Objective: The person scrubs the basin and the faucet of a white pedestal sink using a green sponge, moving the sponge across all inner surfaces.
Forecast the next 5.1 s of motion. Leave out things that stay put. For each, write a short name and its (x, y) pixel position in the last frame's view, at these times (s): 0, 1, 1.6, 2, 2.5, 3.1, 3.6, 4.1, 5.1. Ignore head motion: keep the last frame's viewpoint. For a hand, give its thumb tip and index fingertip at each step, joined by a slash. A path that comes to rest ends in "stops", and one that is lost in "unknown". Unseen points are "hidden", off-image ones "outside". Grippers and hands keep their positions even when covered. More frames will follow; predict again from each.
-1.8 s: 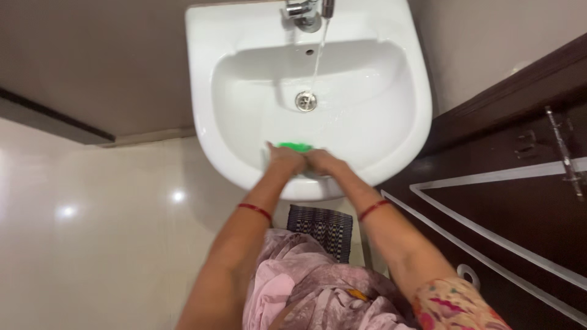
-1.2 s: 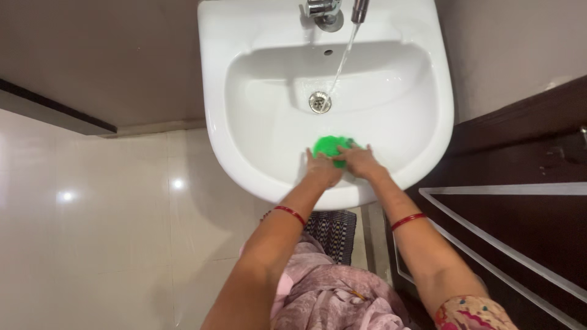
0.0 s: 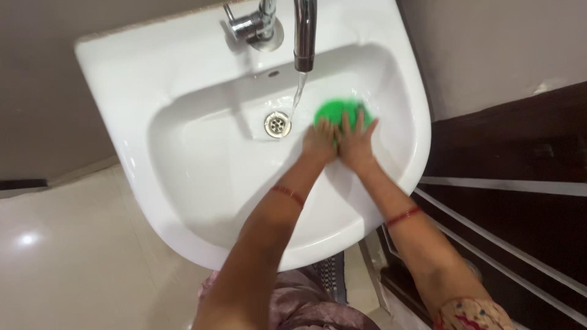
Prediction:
green sponge: (341, 117) (318, 126) (250, 110) (320, 121) (264, 182) (271, 173) (221, 62) (195, 60) (218, 63)
left hand: (332, 144)/(331, 125) (317, 165)/(310, 133) (269, 171)/(254, 126) (328, 175)/(312, 128) (269, 215)/(263, 205) (269, 178)/(275, 175) (215, 104)/(220, 66) (195, 133)/(195, 70) (224, 126)/(211, 61)
right hand: (337, 147)/(334, 126) (312, 169)/(311, 133) (267, 149)/(245, 120) (324, 153)/(315, 131) (274, 203)/(271, 194) (276, 182)/(280, 175) (227, 111)/(227, 67) (223, 109)/(204, 64) (220, 121)/(208, 56)

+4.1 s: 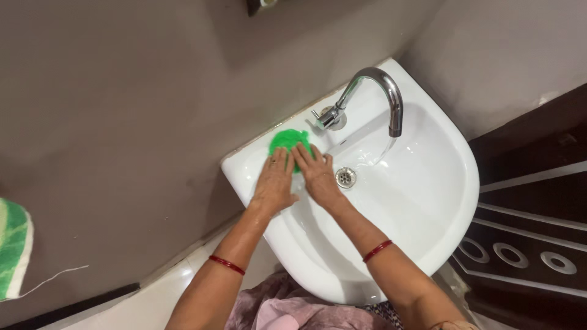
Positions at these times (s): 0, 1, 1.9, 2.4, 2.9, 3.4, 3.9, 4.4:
green sponge: (290, 146) (305, 144) (289, 151) (366, 127) (392, 106) (386, 81) (355, 132) (313, 136)
left hand: (297, 196)/(291, 152) (313, 186)/(299, 144) (325, 199)/(288, 158) (373, 165)/(363, 133) (392, 134)/(389, 107) (392, 112)/(388, 82) (361, 171)/(353, 139) (319, 185)/(305, 141)
right hand: (311, 174)/(296, 147) (312, 183)/(302, 141) (323, 195)/(290, 157) (381, 143)/(366, 130) (401, 133)/(391, 106) (392, 113)/(378, 84) (369, 163)/(355, 135) (334, 177)/(311, 138)

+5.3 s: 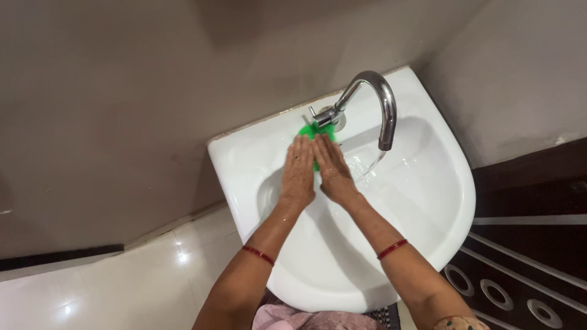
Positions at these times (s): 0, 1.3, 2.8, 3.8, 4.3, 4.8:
green sponge: (316, 138) (371, 101) (334, 186) (306, 237) (318, 231) (325, 221)
left hand: (307, 182)/(310, 140) (366, 136)/(365, 108) (319, 205)/(324, 187) (304, 227)/(303, 225) (313, 256)/(311, 240) (327, 249)/(327, 233)
right hand: (333, 169)/(316, 139) (382, 134)/(363, 102) (339, 208)/(329, 189) (316, 238)/(315, 230) (318, 250)/(320, 244) (329, 248)/(323, 234)

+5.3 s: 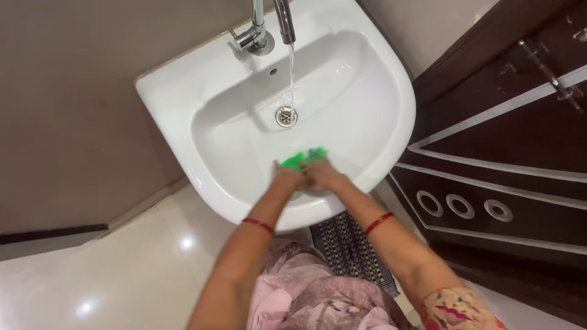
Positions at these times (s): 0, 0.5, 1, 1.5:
green sponge: (302, 161) (316, 160) (284, 155) (263, 150)
left hand: (309, 184)/(305, 171) (320, 183)/(311, 169) (277, 177)/(274, 160) (273, 172)/(265, 157)
right hand: (305, 185)/(300, 171) (322, 182)/(311, 169) (291, 180)/(281, 158) (263, 181)/(259, 160)

